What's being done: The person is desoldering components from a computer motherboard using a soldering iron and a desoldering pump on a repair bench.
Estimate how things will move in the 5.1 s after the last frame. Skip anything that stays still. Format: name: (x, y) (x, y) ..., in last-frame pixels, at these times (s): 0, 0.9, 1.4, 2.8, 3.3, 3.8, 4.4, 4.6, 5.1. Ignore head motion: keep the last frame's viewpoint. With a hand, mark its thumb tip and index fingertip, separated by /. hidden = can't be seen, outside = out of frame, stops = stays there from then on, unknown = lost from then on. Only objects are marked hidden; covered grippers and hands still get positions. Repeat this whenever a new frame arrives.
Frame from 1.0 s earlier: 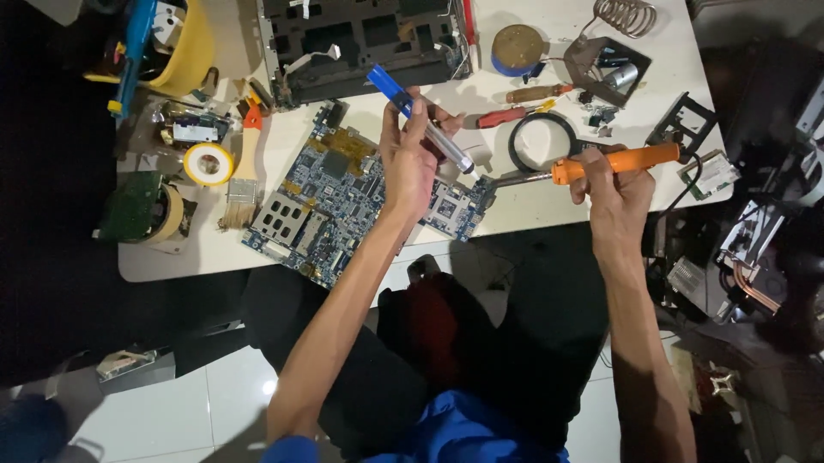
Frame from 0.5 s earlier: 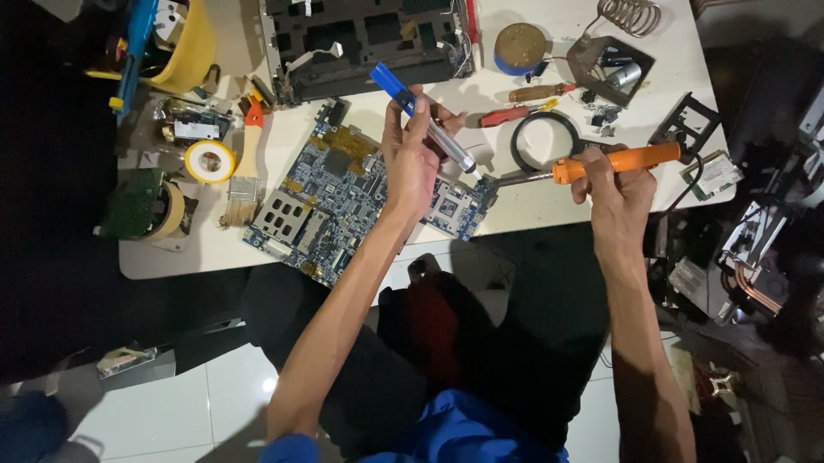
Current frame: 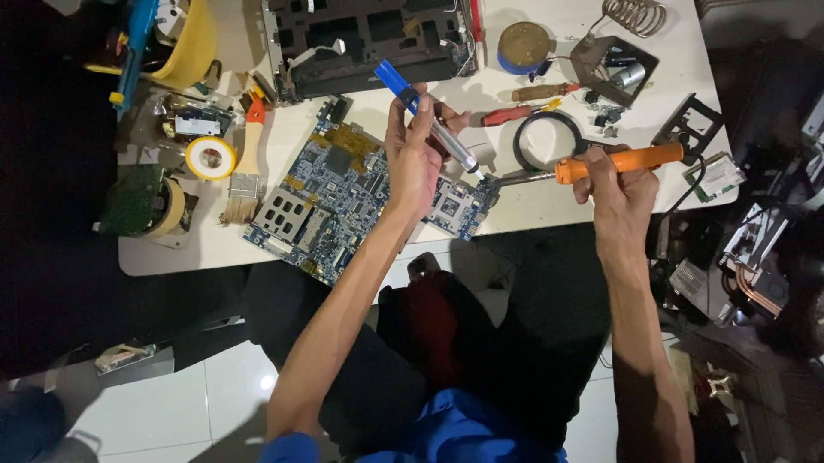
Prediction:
orange soldering iron: (592, 166) (592, 167) (596, 166) (595, 168) (592, 169) (600, 168) (616, 167) (613, 169) (607, 168)
blue and silver desoldering pump: (429, 118) (420, 126) (416, 183) (442, 219) (444, 221) (436, 230) (396, 272) (398, 265) (401, 232)
left hand: (424, 103)/(423, 87) (436, 118)/(430, 94) (427, 194)/(420, 182) (463, 224)/(451, 209) (467, 225)/(456, 214) (450, 232)/(443, 223) (333, 256)/(396, 291) (351, 246)/(391, 282) (372, 214)/(395, 221)
right hand: (595, 158)/(585, 172) (595, 152)/(585, 170) (594, 149)/(584, 181) (592, 150)/(583, 184) (592, 148)/(584, 185) (607, 150)/(594, 178) (631, 149)/(624, 169) (628, 149)/(621, 169) (618, 150)/(610, 165)

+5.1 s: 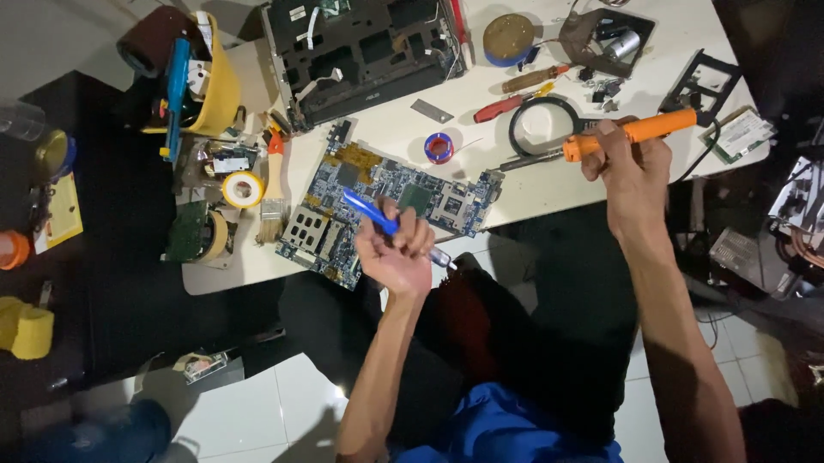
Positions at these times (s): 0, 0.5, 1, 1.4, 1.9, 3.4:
orange soldering iron: (597, 141) (592, 124) (584, 130) (583, 130) stops
blue and silver desoldering pump: (398, 230) (403, 135) (409, 138) stops
left hand: (369, 217)/(391, 221) (393, 121)/(396, 98) (401, 122)/(403, 107) (400, 129)/(403, 115) (403, 133)/(405, 117) (408, 138)/(405, 119)
right hand: (606, 122)/(600, 139) (599, 98)/(581, 127) (585, 107)/(572, 133) (583, 107)/(572, 135) (581, 110)/(570, 134) (577, 110)/(566, 137)

